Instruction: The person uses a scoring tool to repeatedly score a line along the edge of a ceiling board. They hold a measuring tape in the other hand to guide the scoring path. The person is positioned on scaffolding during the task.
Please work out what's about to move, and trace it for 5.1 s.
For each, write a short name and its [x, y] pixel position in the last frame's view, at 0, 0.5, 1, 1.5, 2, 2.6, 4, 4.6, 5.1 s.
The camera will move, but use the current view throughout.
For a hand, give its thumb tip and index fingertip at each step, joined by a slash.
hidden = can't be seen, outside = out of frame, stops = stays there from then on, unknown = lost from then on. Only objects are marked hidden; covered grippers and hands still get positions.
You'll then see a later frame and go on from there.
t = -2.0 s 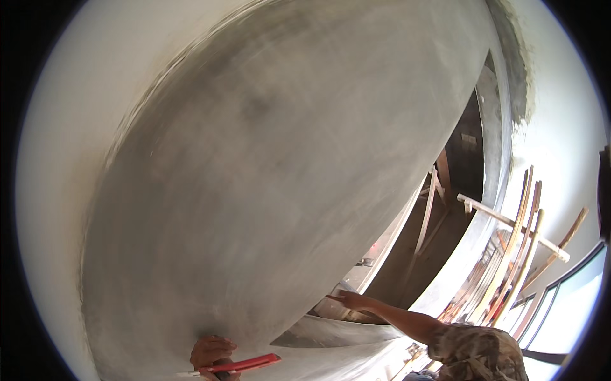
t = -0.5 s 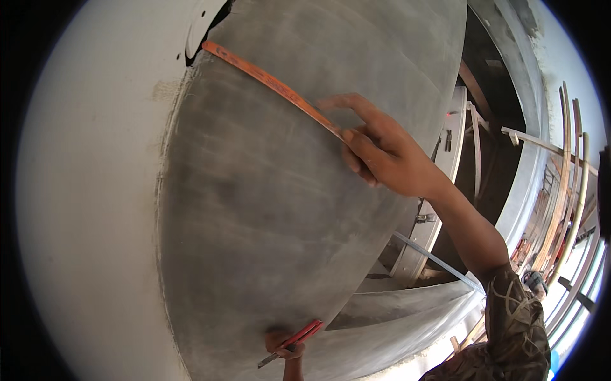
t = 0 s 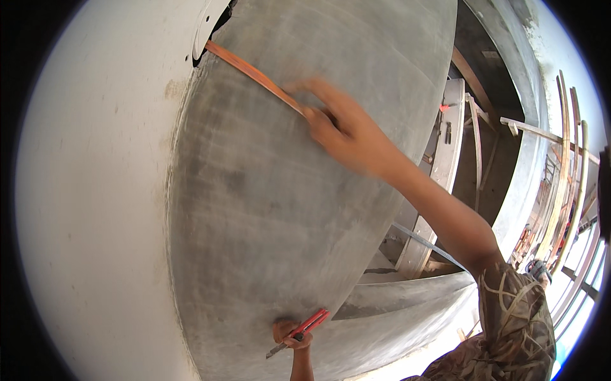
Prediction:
orange hacksaw blade: [275, 89] [298, 96] [283, 90] [279, 93] [269, 92] [278, 91] [297, 101] [295, 90] [447, 193]
red utility knife: [300, 332] [308, 328] [304, 321] [302, 319] [301, 318] [305, 316] [306, 313] [305, 311] [305, 318]
left hand: [292, 338]/[298, 329] [298, 338]/[306, 328] [294, 325]/[301, 318] [291, 325]/[301, 315] [295, 322]/[302, 313] [293, 321]/[303, 312] [291, 319]/[302, 310] [292, 318]/[302, 307] [291, 325]/[302, 314]
right hand: [311, 115]/[291, 89] [321, 116]/[297, 91] [333, 124]/[313, 100] [328, 127]/[306, 101] [311, 123]/[287, 94] [335, 126]/[312, 105] [360, 115]/[335, 116] [365, 126]/[366, 140] [507, 206]/[509, 201]

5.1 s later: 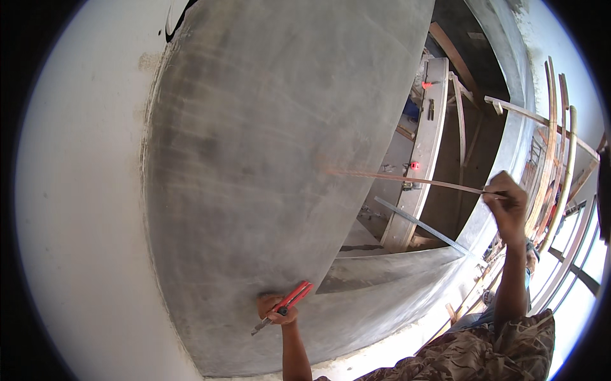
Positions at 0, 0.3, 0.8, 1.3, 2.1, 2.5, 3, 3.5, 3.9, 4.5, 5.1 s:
orange hacksaw blade: [420, 181] [474, 208] [433, 283] [323, 96] [239, 88] [236, 94] [235, 91] [205, 72] [197, 74] [228, 89] [207, 91]
right hand: [484, 197]/[486, 192] [530, 164]/[516, 170] [438, 313]/[432, 318] [380, 156]/[367, 142] [292, 115]/[264, 89] [281, 119]/[255, 92] [266, 111]/[234, 83] [243, 100]/[210, 68] [233, 99]/[205, 68] [270, 119]/[244, 89] [254, 122]/[230, 92]

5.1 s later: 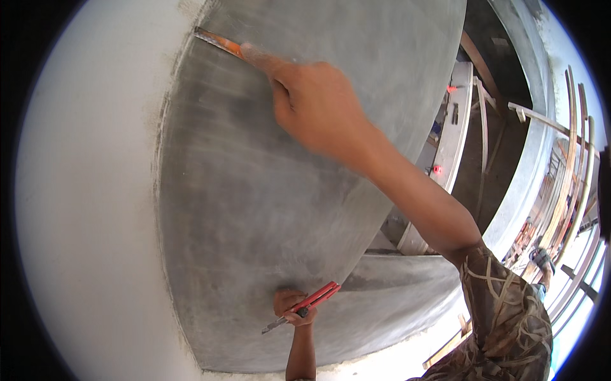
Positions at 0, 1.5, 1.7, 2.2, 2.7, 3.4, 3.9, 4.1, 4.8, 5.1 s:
orange hacksaw blade: [241, 51] [266, 89] [251, 65] [261, 87] [264, 95] [254, 91] [255, 105] [235, 81] [248, 93] [343, 99]
right hand: [291, 90]/[266, 55] [330, 142]/[298, 105] [288, 98]/[256, 62] [305, 122]/[281, 91] [315, 137]/[288, 107] [313, 129]/[280, 94] [328, 159]/[296, 127] [288, 114]/[252, 83] [300, 123]/[264, 93] [403, 155]/[380, 124]

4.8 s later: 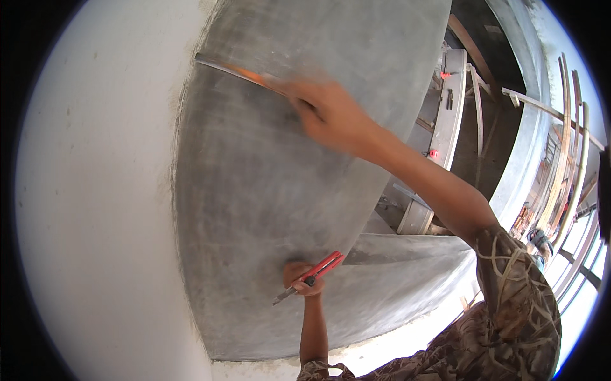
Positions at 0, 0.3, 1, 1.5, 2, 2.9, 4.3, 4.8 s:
orange hacksaw blade: [260, 80] [342, 85] [299, 35] [287, 44] [276, 36] [287, 79] [306, 70] [301, 77]
red utility knife: [310, 276] [309, 276] [285, 255] [277, 243] stops
left hand: [297, 283]/[309, 269] [295, 284]/[307, 271] [270, 256]/[282, 251] [257, 241]/[273, 240] [259, 242]/[275, 243] [257, 243]/[275, 243] [262, 237]/[279, 236] [260, 237]/[277, 237]
right hand: [305, 105]/[274, 80] [396, 132]/[375, 105] [359, 72]/[335, 55] [362, 85]/[339, 76] [336, 67]/[312, 72] [238, 27]/[235, 42] [236, 21]/[234, 42] [223, 31]/[227, 51]

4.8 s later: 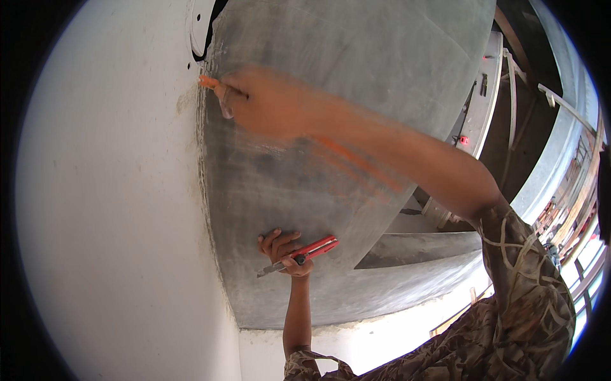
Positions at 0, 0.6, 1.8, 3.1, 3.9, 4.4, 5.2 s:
orange hacksaw blade: [313, 136] [304, 143] [285, 213] [310, 179] [297, 183] [294, 188] [297, 174]
red utility knife: [300, 255] [302, 254] [299, 252] [281, 267] stops
left hand: [285, 257]/[299, 251] [285, 255]/[301, 249] [282, 256]/[299, 243] [266, 271]/[279, 259] [268, 272]/[281, 258] stops
right hand: [224, 93]/[235, 111] [219, 92]/[234, 113] [229, 173]/[235, 184] [225, 147]/[241, 160] [212, 151]/[231, 165] [212, 155]/[229, 170] [215, 157]/[228, 167]

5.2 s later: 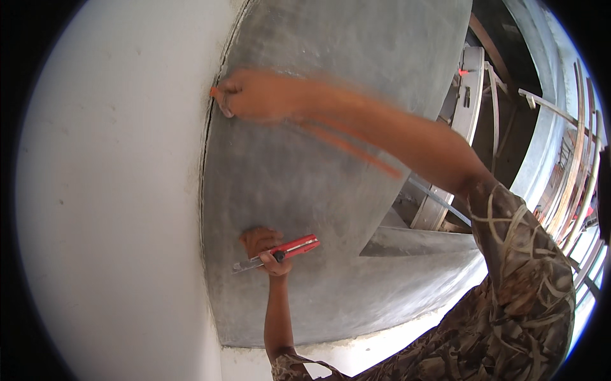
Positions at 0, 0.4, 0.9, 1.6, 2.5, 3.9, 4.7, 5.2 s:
orange hacksaw blade: [309, 129] [293, 154] [308, 123] [287, 127] [283, 135] [280, 117] [275, 116] [265, 132]
right hand: [225, 102]/[237, 115] [224, 103]/[233, 117] [224, 105]/[233, 116] [322, 151]/[325, 160] [306, 149]/[313, 161] [237, 107]/[256, 115] [257, 120]/[278, 131] [257, 130]/[280, 138]

